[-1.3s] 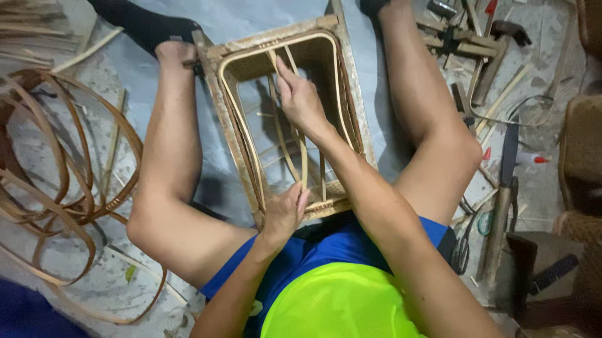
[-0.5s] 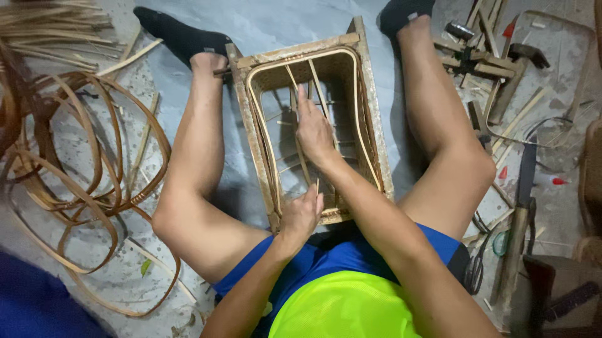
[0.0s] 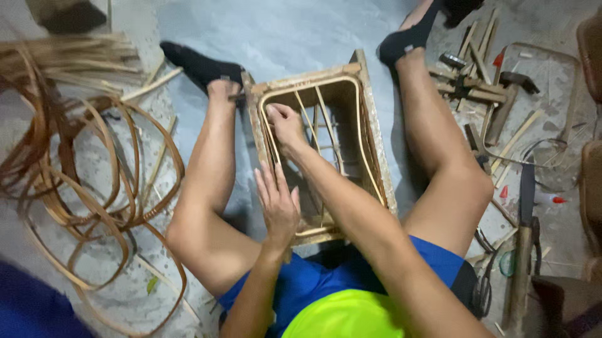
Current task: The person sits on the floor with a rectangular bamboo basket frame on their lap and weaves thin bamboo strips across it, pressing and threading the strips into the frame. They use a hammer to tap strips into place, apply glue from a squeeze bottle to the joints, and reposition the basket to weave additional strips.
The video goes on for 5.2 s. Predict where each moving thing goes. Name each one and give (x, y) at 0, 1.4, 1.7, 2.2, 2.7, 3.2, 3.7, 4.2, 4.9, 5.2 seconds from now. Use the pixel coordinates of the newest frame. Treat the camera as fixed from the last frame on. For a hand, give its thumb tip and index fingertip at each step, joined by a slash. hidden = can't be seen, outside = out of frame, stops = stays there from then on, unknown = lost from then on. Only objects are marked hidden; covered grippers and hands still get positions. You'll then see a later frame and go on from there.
woven bamboo basket in wooden clamp frame: (320, 158) (311, 157) (314, 159) (315, 164) (312, 169) (311, 182) (316, 186) (319, 174) (302, 190) (293, 192)
left hand: (295, 190)/(276, 166) (269, 199)/(256, 179) (301, 266)/(308, 257) (292, 242)/(299, 258) (246, 196)/(231, 183) (334, 254)/(326, 223) (335, 258)/(330, 235) (340, 244)/(335, 228) (330, 260)/(328, 241) (320, 258)/(322, 239)
right hand: (267, 98)/(267, 97) (354, 128)/(352, 116) (417, 153)/(412, 145) (334, 54)/(342, 67) (410, 173)/(411, 177) (353, 252)/(336, 222) (356, 252)/(344, 231) (354, 244)/(344, 227) (363, 232)/(358, 230) (443, 155)/(445, 155)

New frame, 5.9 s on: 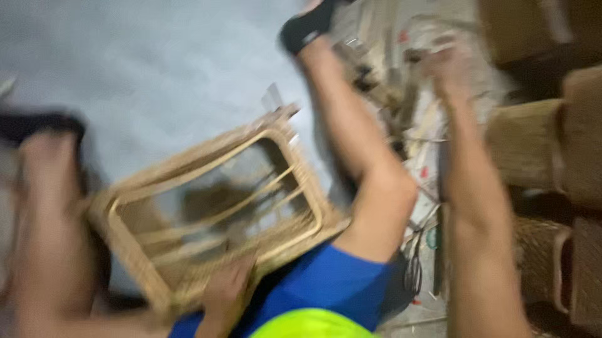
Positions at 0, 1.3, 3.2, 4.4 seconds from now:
woven bamboo basket in wooden clamp frame: (216, 214) (231, 201) (229, 195) (224, 216)
short pale bamboo strip: hidden (245, 193) (236, 200) (235, 208)
left hand: (256, 271)/(252, 253) (270, 271)/(261, 250) (215, 150)/(203, 134) (160, 198)/(149, 171)
right hand: (426, 46)/(444, 28) (246, 167)/(249, 143) (227, 180)/(224, 150) (365, 13)/(371, 9)

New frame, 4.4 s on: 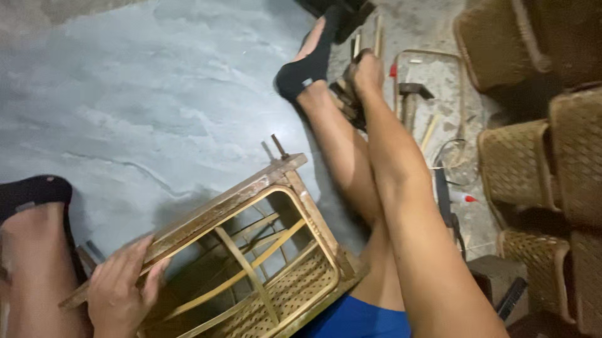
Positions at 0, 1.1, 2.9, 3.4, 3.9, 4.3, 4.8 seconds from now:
woven bamboo basket in wooden clamp frame: (230, 268) (241, 253) (229, 274) (231, 280) stops
short tan bamboo strip: (357, 52) (208, 293) (209, 310) stops
short bamboo strip: hidden hidden (382, 93) (335, 247) (290, 256) (289, 254) (279, 240)
left hand: (163, 262)/(148, 236) (167, 236)/(154, 219) (198, 248)/(166, 226) (283, 288)/(261, 260) (298, 276)/(297, 270) (301, 281)/(295, 281) (306, 270)/(299, 271)
right hand: (352, 53)/(356, 49) (211, 243)/(208, 213) (386, 84)/(390, 86) (384, 213)/(375, 204) (269, 229)/(266, 202) (270, 230)/(277, 208) (264, 210)/(256, 188)

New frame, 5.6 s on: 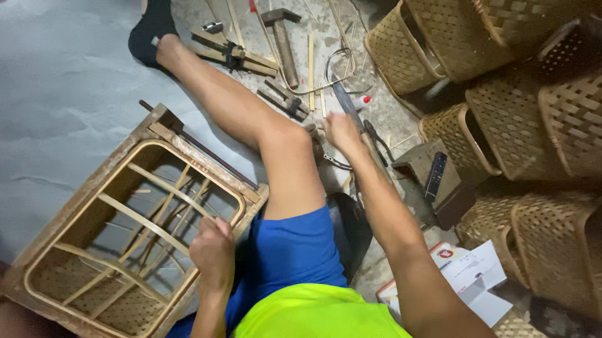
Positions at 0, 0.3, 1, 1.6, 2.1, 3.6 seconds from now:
woven bamboo basket in wooden clamp frame: (136, 239) (134, 240) (136, 221) (113, 233) (120, 221) (107, 209)
short bamboo strip: (177, 192) (177, 190) (156, 175) stops
long dark flat tapping bar: hidden hidden (344, 163) (268, 229) (224, 223) (61, 300)
left hand: (220, 217)/(216, 228) (214, 227)/(205, 221) (129, 310)/(96, 289) (119, 313)/(78, 286) (132, 295)/(81, 276) (135, 272)/(91, 264)
right hand: (316, 118)/(322, 121) (294, 150)/(297, 149) (289, 188)/(293, 165) (219, 239)/(208, 222) (206, 248)/(189, 232) (46, 324)/(13, 320)

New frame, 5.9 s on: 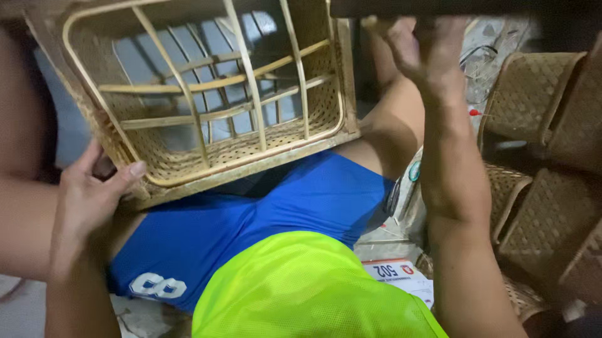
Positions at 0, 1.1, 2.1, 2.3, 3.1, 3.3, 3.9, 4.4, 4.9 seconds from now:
woven bamboo basket in wooden clamp frame: (216, 80) (229, 91) (219, 85) (221, 80) (223, 84) (220, 83) (222, 81) (222, 87) (225, 91)
short pale bamboo strip: (250, 73) (250, 73) (250, 73) (250, 73) (253, 70) (327, 57) (342, 166) (335, 181) (341, 182)
left hand: (140, 165)/(125, 131) (147, 171)/(108, 131) (258, 177)/(251, 157) (262, 178)/(254, 147) (260, 161)/(252, 160) (254, 159)/(252, 160) (258, 158)/(252, 158) (260, 161)/(254, 161) (258, 162)/(257, 149)
right hand: outside (390, 143)/(396, 140) (353, 116)/(349, 103) (284, 137)/(279, 121) (238, 43)/(240, 10) (328, 52)/(336, 17) (303, 168)/(290, 145) (310, 184)/(286, 151) (309, 176)/(300, 155)

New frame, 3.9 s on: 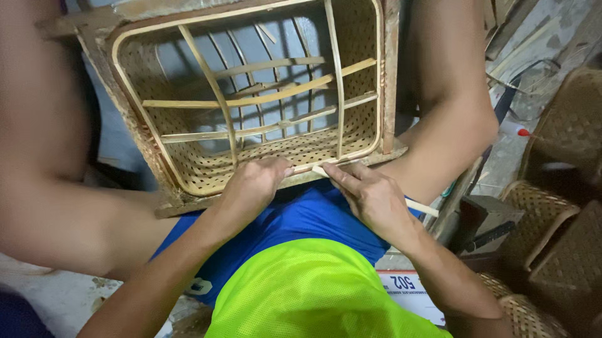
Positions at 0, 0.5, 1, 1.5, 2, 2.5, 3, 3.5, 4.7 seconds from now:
woven bamboo basket in wooden clamp frame: (259, 92) (258, 96) (260, 100) (256, 108) (254, 99) (256, 96) (255, 102) (260, 96) (259, 95)
short pale bamboo strip: (376, 192) (368, 205) (373, 207) (406, 193) (349, 180) (372, 101) (305, 88) (292, 93) (283, 92)
left hand: (289, 173)/(283, 171) (290, 174)/(284, 173) (289, 178)/(288, 163) (285, 193)/(287, 170) (291, 183)/(283, 169) (293, 188)/(282, 174) (294, 192)/(283, 178) (293, 190)/(282, 173) (160, 146)/(133, 118)
right hand: (334, 186)/(322, 163) (340, 203)/(318, 168) (339, 194)/(331, 172) (384, 168)/(383, 145) (309, 175)/(307, 160) (354, 80)/(378, 29) (308, 65)/(320, 35) (278, 58)/(278, 19) (481, 143)/(493, 128)

